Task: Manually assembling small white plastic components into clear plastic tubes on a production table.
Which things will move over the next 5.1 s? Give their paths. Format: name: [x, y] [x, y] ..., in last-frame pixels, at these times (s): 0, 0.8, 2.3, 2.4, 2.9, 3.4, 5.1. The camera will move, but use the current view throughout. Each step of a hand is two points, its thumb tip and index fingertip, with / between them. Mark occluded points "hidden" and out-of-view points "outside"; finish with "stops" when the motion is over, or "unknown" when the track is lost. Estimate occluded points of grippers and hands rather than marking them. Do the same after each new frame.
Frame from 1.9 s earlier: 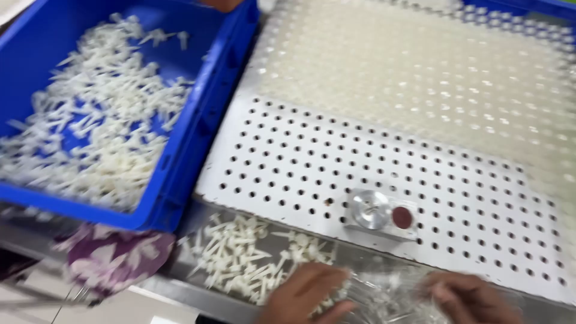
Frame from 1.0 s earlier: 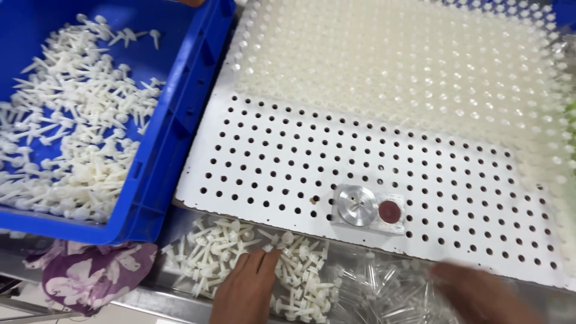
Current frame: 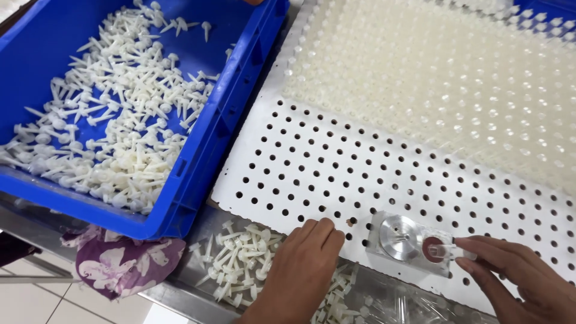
clear plastic tube: [450, 251] [417, 299] hidden hidden hidden hidden hidden
clear plastic tube: hidden hidden hidden hidden [477, 275] [449, 249] outside
left hand: [328, 255]/[336, 243] [367, 290]/[374, 286] [281, 293]/[286, 275] [283, 292]/[287, 276] [295, 289]/[297, 268] [300, 296]/[305, 280] [287, 294]/[292, 273]
right hand: [465, 262]/[465, 245] [446, 318]/[440, 293] outside/[480, 305] outside/[433, 313] [472, 285]/[477, 267] [458, 262]/[457, 241] outside

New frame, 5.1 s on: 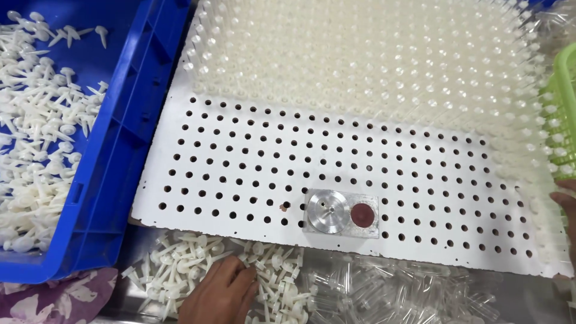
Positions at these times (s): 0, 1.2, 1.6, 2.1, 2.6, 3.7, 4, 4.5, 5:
clear plastic tube: hidden [397, 213] [392, 213] [377, 278] [358, 287] [348, 275] [333, 266] [557, 201] hidden
white plastic pin insert: hidden hidden [243, 260] [313, 294] [327, 295] [324, 282] [312, 271] hidden hidden
left hand: [252, 292]/[254, 270] [243, 297]/[250, 280] [235, 297]/[243, 281] [299, 295]/[307, 287] [313, 300]/[315, 290] [316, 288]/[317, 281] [302, 278]/[305, 271] [220, 257]/[221, 230] [203, 264]/[201, 234]
right hand: [558, 216]/[561, 201] [408, 221]/[409, 201] [398, 224]/[400, 204] [394, 274]/[386, 256] [383, 273]/[383, 271] [369, 260]/[366, 261] [358, 253]/[354, 252] [555, 200]/outside [404, 308]/[409, 301]

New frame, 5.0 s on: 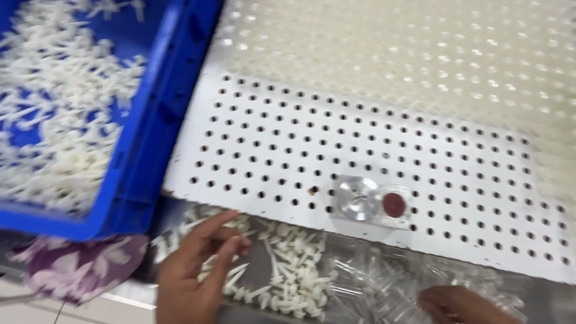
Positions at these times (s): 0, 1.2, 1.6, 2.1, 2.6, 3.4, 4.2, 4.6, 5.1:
clear plastic tube: hidden [433, 212] [431, 210] [373, 278] [367, 281] outside hidden hidden hidden
white plastic pin insert: hidden hidden hidden [329, 287] [344, 287] hidden hidden hidden hidden
clear plastic tube: hidden hidden hidden hidden hidden hidden hidden [426, 220] [411, 212]
left hand: [233, 245]/[231, 216] [250, 274]/[263, 250] [247, 277]/[260, 260] [314, 285]/[323, 277] [331, 294]/[337, 286] [275, 302]/[273, 270] [262, 304]/[269, 286] [271, 299]/[274, 290] [274, 295]/[275, 288]
right hand: [425, 307]/[430, 300] [442, 227]/[444, 203] [439, 222]/[447, 201] [389, 279]/[385, 265] [390, 267]/[385, 276] outside [433, 299]/[427, 279] [436, 228]/[444, 206] [420, 222]/[425, 201]

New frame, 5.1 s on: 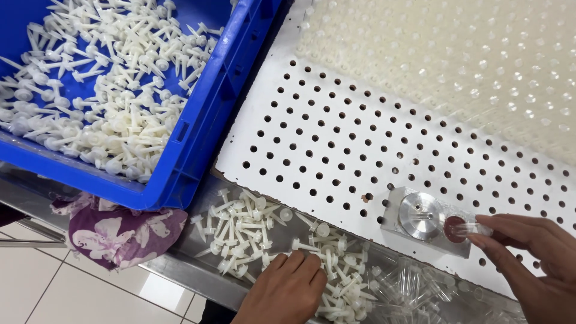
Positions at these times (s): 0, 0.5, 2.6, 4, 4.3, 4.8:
clear plastic tube: [470, 229] [407, 292] hidden hidden hidden hidden
clear plastic tube: hidden hidden hidden [392, 295] [389, 297] outside
white plastic pin insert: hidden hidden hidden [365, 298] [377, 302] hidden
left hand: [311, 286]/[312, 280] [336, 282]/[341, 276] [293, 296]/[296, 282] [352, 295]/[359, 288] [366, 310]/[371, 302] [303, 246]/[307, 220]
right hand: [479, 242]/[487, 221] [429, 300]/[431, 278] unknown

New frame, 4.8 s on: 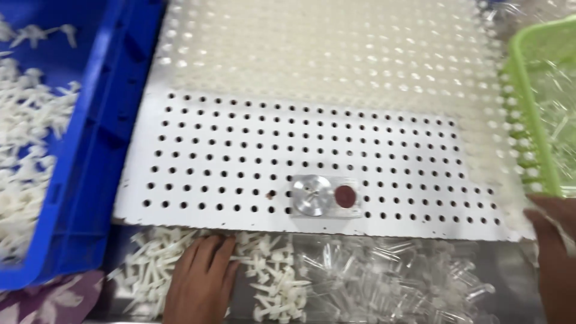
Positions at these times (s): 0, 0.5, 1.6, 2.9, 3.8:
clear plastic tube: hidden hidden [372, 199] [326, 273] [530, 209]
white plastic pin insert: hidden hidden [217, 240] [301, 284] hidden
left hand: [237, 265]/[233, 238] [236, 266]/[229, 241] [219, 285]/[229, 259] [292, 296]/[292, 286] [216, 256]/[217, 236]
right hand: [519, 224]/[522, 214] [489, 257]/[487, 245] [386, 208]/[385, 190] [349, 257]/[348, 263] [536, 205]/[546, 216]

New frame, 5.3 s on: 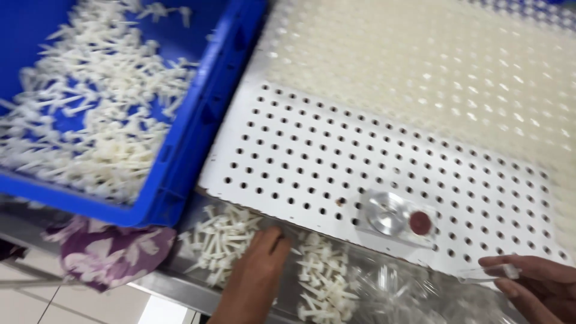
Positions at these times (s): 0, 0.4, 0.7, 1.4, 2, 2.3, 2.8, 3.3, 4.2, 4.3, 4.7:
clear plastic tube: [488, 274] [447, 229] [442, 231] [382, 287] [451, 283] outside hidden hidden hidden hidden hidden
clear plastic tube: hidden hidden hidden hidden hidden hidden hidden [497, 278] [458, 242] [423, 273] [376, 291]
white plastic pin insert: hidden hidden hidden hidden hidden hidden hidden hidden [315, 258] [330, 276] [348, 295]
left hand: [273, 262]/[286, 241] [272, 271]/[287, 247] [273, 273]/[288, 247] [339, 282]/[344, 278] [322, 271]/[319, 248] [279, 244]/[282, 226] [273, 250]/[282, 234] [271, 265]/[280, 255] [302, 268]/[305, 258] [316, 275]/[321, 267] [337, 301]/[340, 291]
right hand: [505, 277]/[511, 257] [465, 245]/[468, 223] [451, 241]/[458, 225] [404, 286]/[403, 281] [460, 285]/[460, 276] outside [506, 312]/[514, 298] [504, 276]/[511, 264] [462, 250]/[475, 234] [448, 271]/[447, 254] [396, 294]/[394, 285]

